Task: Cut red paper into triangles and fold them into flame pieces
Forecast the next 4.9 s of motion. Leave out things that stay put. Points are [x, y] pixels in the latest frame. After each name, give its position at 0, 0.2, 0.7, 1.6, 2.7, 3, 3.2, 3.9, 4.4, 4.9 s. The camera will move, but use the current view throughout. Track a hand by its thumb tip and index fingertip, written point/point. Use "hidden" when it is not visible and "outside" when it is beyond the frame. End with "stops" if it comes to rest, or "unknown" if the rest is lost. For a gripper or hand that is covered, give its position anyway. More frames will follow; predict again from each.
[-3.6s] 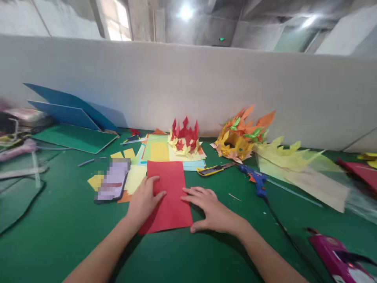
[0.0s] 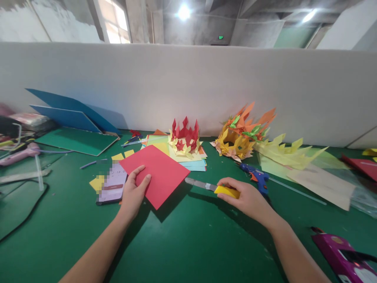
yellow utility knife: [219, 189] [220, 188] [213, 194] [216, 198] [219, 195] [217, 197] [217, 200] [214, 201] [210, 198] [199, 189]
folded red paper: [156, 175] [156, 176] [166, 189] [165, 193] [164, 195] [165, 200] [164, 204] stops
left hand: [150, 173]/[144, 167] [151, 173]/[145, 167] [165, 189]/[157, 179] [188, 191]/[188, 179] [189, 195]/[188, 180] [191, 201]/[190, 185] [186, 195]/[188, 192] [184, 191]/[173, 175] [184, 191]/[170, 175] [184, 191]/[170, 175]
right hand: [219, 193]/[218, 190] [219, 193]/[219, 188] [209, 196]/[210, 194] [212, 201]/[207, 196] [218, 196]/[210, 191] [216, 199]/[208, 194] [215, 202]/[207, 197] [212, 201]/[204, 197] [208, 199]/[202, 194] [198, 192]/[194, 187]

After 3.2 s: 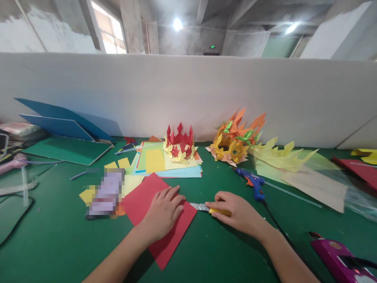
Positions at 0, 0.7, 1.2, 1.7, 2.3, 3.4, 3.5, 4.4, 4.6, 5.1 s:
yellow utility knife: [213, 210] [210, 210] [206, 207] [194, 199] [183, 188] [192, 179] [198, 181] [213, 188] stops
folded red paper: [159, 215] [159, 216] [159, 215] [160, 216] [160, 217] [160, 218] [160, 219] [171, 203] [170, 207] [179, 197]
left hand: [182, 204]/[184, 200] [181, 200]/[169, 183] [181, 200]/[166, 183] [180, 200]/[166, 183] [180, 201]/[165, 183] [172, 191]/[163, 178] [167, 189]/[156, 175] [152, 175]/[150, 182] [148, 173]/[151, 173] [158, 174]/[162, 176]
right hand: [213, 211]/[204, 206] [209, 210]/[201, 206] [205, 208]/[199, 202] [195, 201]/[190, 195] [184, 191]/[180, 185] [194, 180]/[191, 174] [200, 181]/[197, 175] [189, 195]/[190, 188] [195, 185]/[197, 183] [215, 175]/[185, 178]

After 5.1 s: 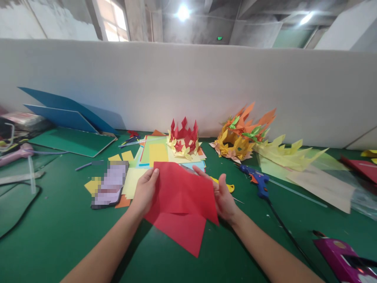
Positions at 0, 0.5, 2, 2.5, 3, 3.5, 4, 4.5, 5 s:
folded red paper: [183, 191] [187, 191] [188, 197] [188, 197] [188, 195] [186, 195] [182, 190] stops
left hand: [162, 167]/[165, 170] [174, 176]/[175, 171] [183, 182]/[183, 179] [183, 181]/[182, 183] [184, 182]/[183, 180] [180, 180]/[177, 175] [174, 177]/[174, 175] [175, 180]/[177, 172] [175, 181]/[178, 172]
right hand: [220, 170]/[189, 173] [205, 177]/[187, 178] [183, 190]/[190, 176] [183, 190]/[191, 176] [182, 190]/[191, 174] [184, 187]/[192, 175] [186, 186]/[195, 173] stops

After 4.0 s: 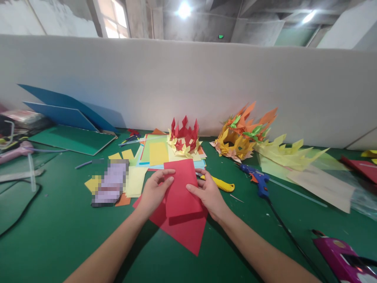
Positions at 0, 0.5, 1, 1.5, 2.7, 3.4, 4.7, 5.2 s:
yellow utility knife: [218, 182] [218, 182] [218, 182] [218, 182] [218, 182] [218, 182] [212, 189] [212, 189]
folded red paper: [182, 189] [183, 186] [183, 187] [177, 190] [177, 193] [178, 194] [161, 172] [161, 172]
left hand: [174, 176]/[174, 174] [175, 179]/[177, 171] [175, 180]/[178, 171] [168, 183]/[173, 175] [163, 188]/[170, 179] [164, 189]/[171, 179] [155, 169]/[151, 162] [155, 169]/[151, 161]
right hand: [187, 184]/[195, 172] [187, 183]/[197, 171] [187, 185]/[197, 171] [184, 191]/[186, 173] [187, 203]/[189, 191] [191, 222]/[191, 199] [219, 193]/[206, 184] [217, 193]/[205, 184]

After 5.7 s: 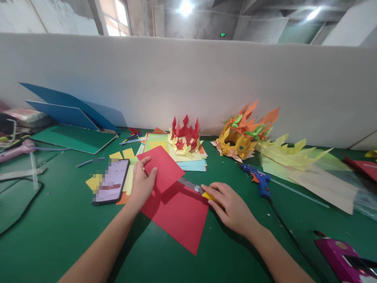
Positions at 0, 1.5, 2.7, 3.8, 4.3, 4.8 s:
yellow utility knife: [207, 194] [207, 196] [218, 198] stops
right hand: [211, 198]/[201, 187] [212, 198]/[201, 194] [189, 223]/[179, 215] [190, 221]/[175, 215] [190, 221]/[174, 217] [190, 221]/[174, 218]

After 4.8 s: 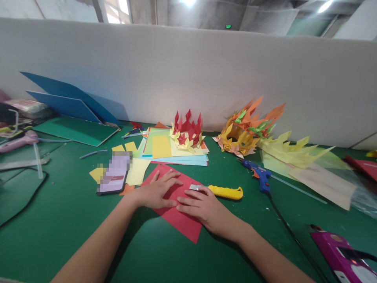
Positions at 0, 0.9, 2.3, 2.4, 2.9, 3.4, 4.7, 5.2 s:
yellow utility knife: [219, 191] [219, 191] [214, 191] [214, 191] [211, 188] [209, 183] [179, 166] [198, 166]
left hand: [176, 204]/[182, 186] [181, 206]/[185, 185] [179, 204]/[176, 174] stops
right hand: [190, 212]/[175, 209] [191, 210]/[180, 213] [209, 194]/[205, 186] [211, 193]/[205, 189] [212, 189]/[205, 187] [209, 185]/[202, 182] [180, 169]/[175, 167] [197, 172]/[193, 166]

